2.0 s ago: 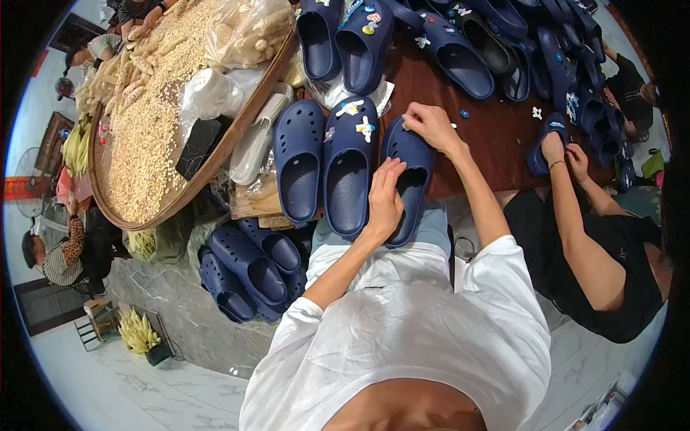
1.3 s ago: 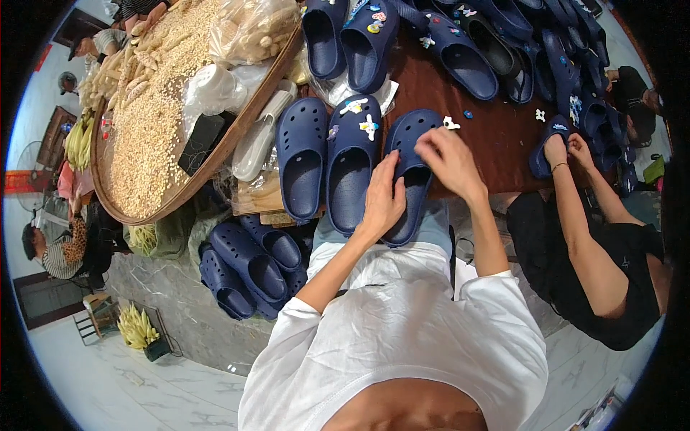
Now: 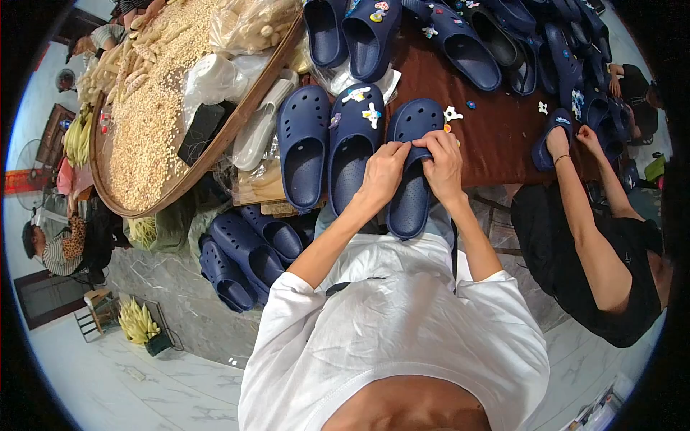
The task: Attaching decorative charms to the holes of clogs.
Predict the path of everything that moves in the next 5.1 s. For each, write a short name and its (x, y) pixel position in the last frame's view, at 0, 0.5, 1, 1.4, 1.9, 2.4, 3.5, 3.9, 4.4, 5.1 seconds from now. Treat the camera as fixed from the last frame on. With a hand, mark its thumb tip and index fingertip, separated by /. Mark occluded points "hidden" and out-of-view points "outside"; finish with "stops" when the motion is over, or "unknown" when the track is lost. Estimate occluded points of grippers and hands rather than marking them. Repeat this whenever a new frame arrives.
navy clog: (412, 168) (413, 168) (412, 168) (412, 167) (418, 165) (292, 126) (273, 125) stops
navy clog: (354, 149) (354, 149) (354, 149) (354, 149) (354, 149) (354, 149) (357, 143) (364, 145) (369, 167) (369, 170)
white and yellow figure charm: (372, 114) (372, 114) (372, 114) (372, 114) (372, 114) (372, 114) (430, 116) (434, 124) stops
white cartoon charm: (356, 95) (356, 95) (356, 95) (356, 95) (356, 95) (356, 95) (356, 95) (375, 98) hidden hidden
left hand: (398, 158)/(408, 144) (404, 147)/(410, 133) (407, 143)/(409, 137) (412, 151)/(411, 137) (402, 169)/(415, 144) (256, 139)/(261, 109) (358, 140)/(362, 136) (354, 135)/(362, 127) (368, 157)/(376, 148) (371, 160)/(374, 150)
right hand: (427, 154)/(421, 143) (424, 160)/(420, 141) (416, 160)/(422, 144) (421, 142)/(427, 139) (450, 136)/(455, 130) (390, 117)/(396, 114) (429, 118)/(431, 116) (387, 106)/(392, 91) (378, 123)/(387, 121) (387, 129)/(390, 119)

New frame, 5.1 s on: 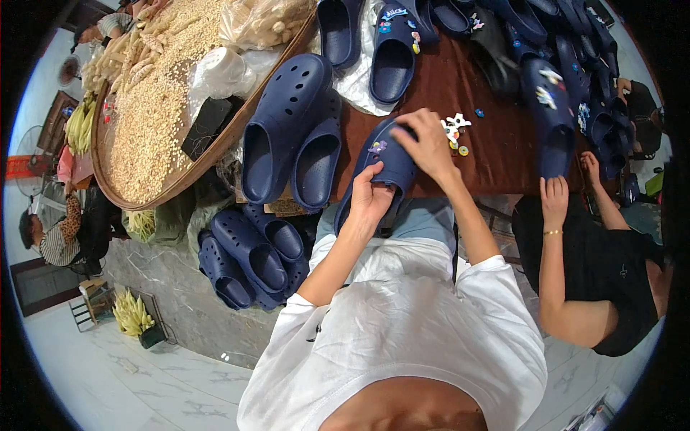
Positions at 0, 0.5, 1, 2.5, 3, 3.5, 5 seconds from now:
navy clog: (378, 172) (384, 168) (381, 166) (238, 92) (235, 102) stops
navy clog with Alice charms: (394, 52) (394, 52) (394, 52) (427, 116) (431, 145) (416, 141) (419, 140)
small purple charm: (377, 148) (388, 140) (437, 125) hidden hidden hidden hidden
left hand: (382, 163)/(384, 153) (375, 153)/(383, 144) (397, 163)/(396, 160) (215, 103)/(202, 91) (390, 140)/(385, 128) (402, 121)/(377, 121) (395, 124)/(389, 118)
right hand: (399, 133)/(403, 124) (389, 142)/(396, 135) (435, 121)/(437, 117) (395, 175)/(396, 167) (422, 167)/(429, 166) (424, 138)/(434, 144) (428, 132)/(434, 138)

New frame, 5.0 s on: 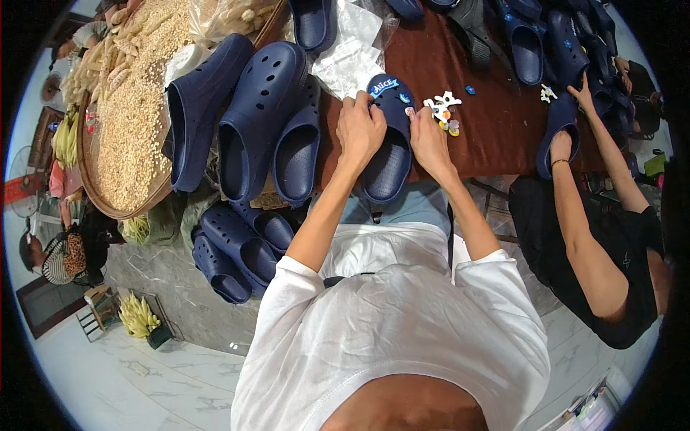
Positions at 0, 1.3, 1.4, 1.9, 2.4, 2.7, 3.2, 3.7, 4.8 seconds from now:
blue Alice banner charm: (384, 86) (384, 86) (384, 86) (384, 88) (406, 79) (432, 87) (435, 92) stops
left hand: (375, 107)/(369, 101) (397, 111)/(395, 97) (389, 114)/(386, 103) (387, 114)/(386, 106) (386, 115)/(385, 107) (383, 121)/(382, 113) (384, 122)/(384, 113) (385, 121)/(384, 113) (395, 139)/(392, 127)
right hand: (412, 113)/(419, 119) (438, 87)/(440, 85) (424, 82)/(425, 78) (376, 92)/(385, 81) (398, 81)/(409, 78) (405, 95)/(421, 97) (400, 95)/(408, 95) (398, 105)/(407, 97) (401, 107)/(419, 119)

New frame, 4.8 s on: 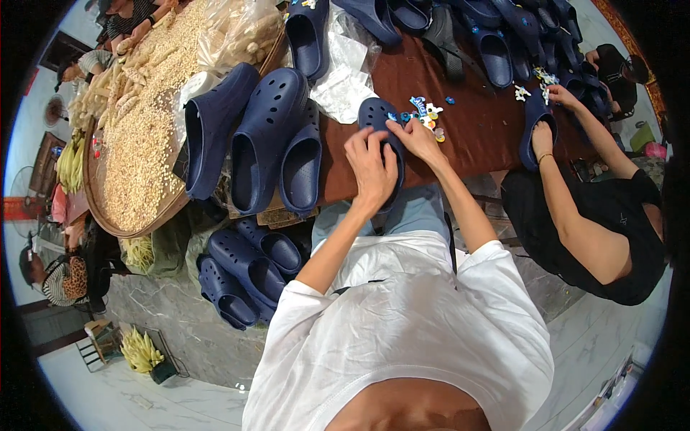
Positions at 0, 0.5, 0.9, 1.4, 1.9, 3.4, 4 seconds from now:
navy clog with Alice charms: (382, 154) (368, 165) (367, 167) (370, 164) (367, 163) (370, 155) (361, 148)
small blue round charm: (392, 116) (392, 116) (392, 116) (392, 116) (366, 86) (393, 110) hidden
left hand: (386, 148)/(383, 137) (384, 138)/(381, 137) (377, 145)/(371, 142) (388, 147)/(379, 143) (380, 166)/(379, 161) (382, 138)/(382, 136) (369, 140)/(371, 138)
right hand: (389, 123)/(407, 133) (383, 135)/(391, 137) (386, 137)/(391, 139) (427, 113)/(426, 112) (381, 141)/(379, 123) (405, 111)/(401, 109) (398, 125)/(397, 115)

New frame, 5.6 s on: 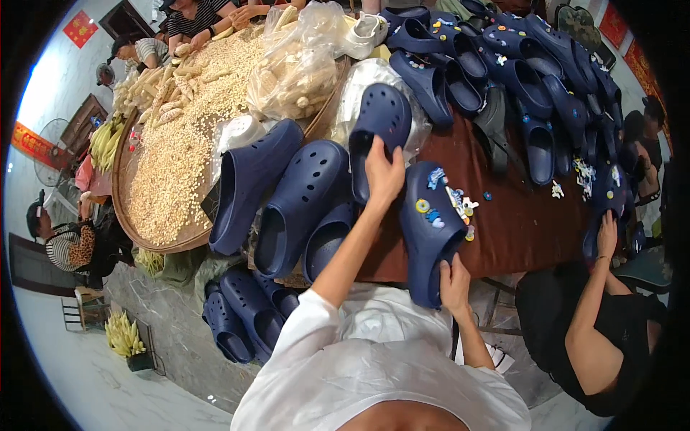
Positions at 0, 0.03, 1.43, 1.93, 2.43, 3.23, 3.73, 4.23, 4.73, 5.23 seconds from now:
navy clog with Alice charms: (379, 138) (375, 132) (361, 129) stops
navy clog with Alice charms: (430, 230) (426, 233) (386, 250) stops
white figure charm: (455, 197) (455, 197) (411, 227) (425, 221) hidden hidden hidden hidden hidden hidden
small pink round charm: hidden hidden (409, 212) (409, 212) (409, 212) (413, 217) (415, 218) (432, 212) hidden hidden
blue Alice banner charm: (436, 177) (436, 177) (436, 177) (436, 177) (436, 177) (436, 177) (436, 177) (436, 177) (396, 211) (400, 210)
left hand: (398, 152)/(388, 139) (397, 143)/(386, 131) (397, 238)/(407, 234) (396, 238)/(402, 236) (403, 249)/(404, 250) (405, 255)/(405, 254) (409, 255)/(403, 261) (407, 257)/(405, 258) stops
right hand: (447, 259)/(450, 248) (444, 262)/(448, 252) (404, 232)/(421, 228) (427, 223)/(433, 225) (404, 221)/(414, 207) (409, 217)/(417, 219) (409, 217)/(423, 219) (430, 211)/(433, 216) (406, 215)/(408, 199) (394, 212)/(406, 206)

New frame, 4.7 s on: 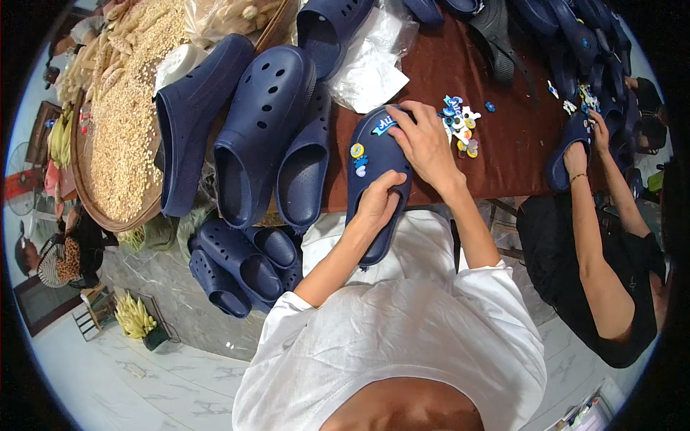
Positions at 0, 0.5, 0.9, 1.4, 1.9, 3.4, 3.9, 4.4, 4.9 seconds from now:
blue Alice banner charm: (385, 125) (392, 123) (423, 121) (435, 129) stops
small blue flower charm: (360, 163) (360, 163) (360, 163) (360, 163) (360, 163) (366, 164) (362, 163) (401, 125) hidden
left hand: (400, 174)/(398, 175) (400, 174)/(396, 178) (389, 164)/(392, 155) (372, 177)/(375, 163) (372, 180)/(380, 162) (367, 181)/(370, 165) (369, 185)/(370, 165) (360, 177)/(367, 160) (353, 180)/(358, 172)
right hand: (396, 129)/(397, 108) (381, 125)/(395, 117) (423, 127)/(432, 128) (379, 152)/(378, 139) (375, 160)/(376, 145) (372, 168)/(366, 158) (365, 159)/(364, 156) (408, 124)/(403, 122) (392, 155)/(396, 147)

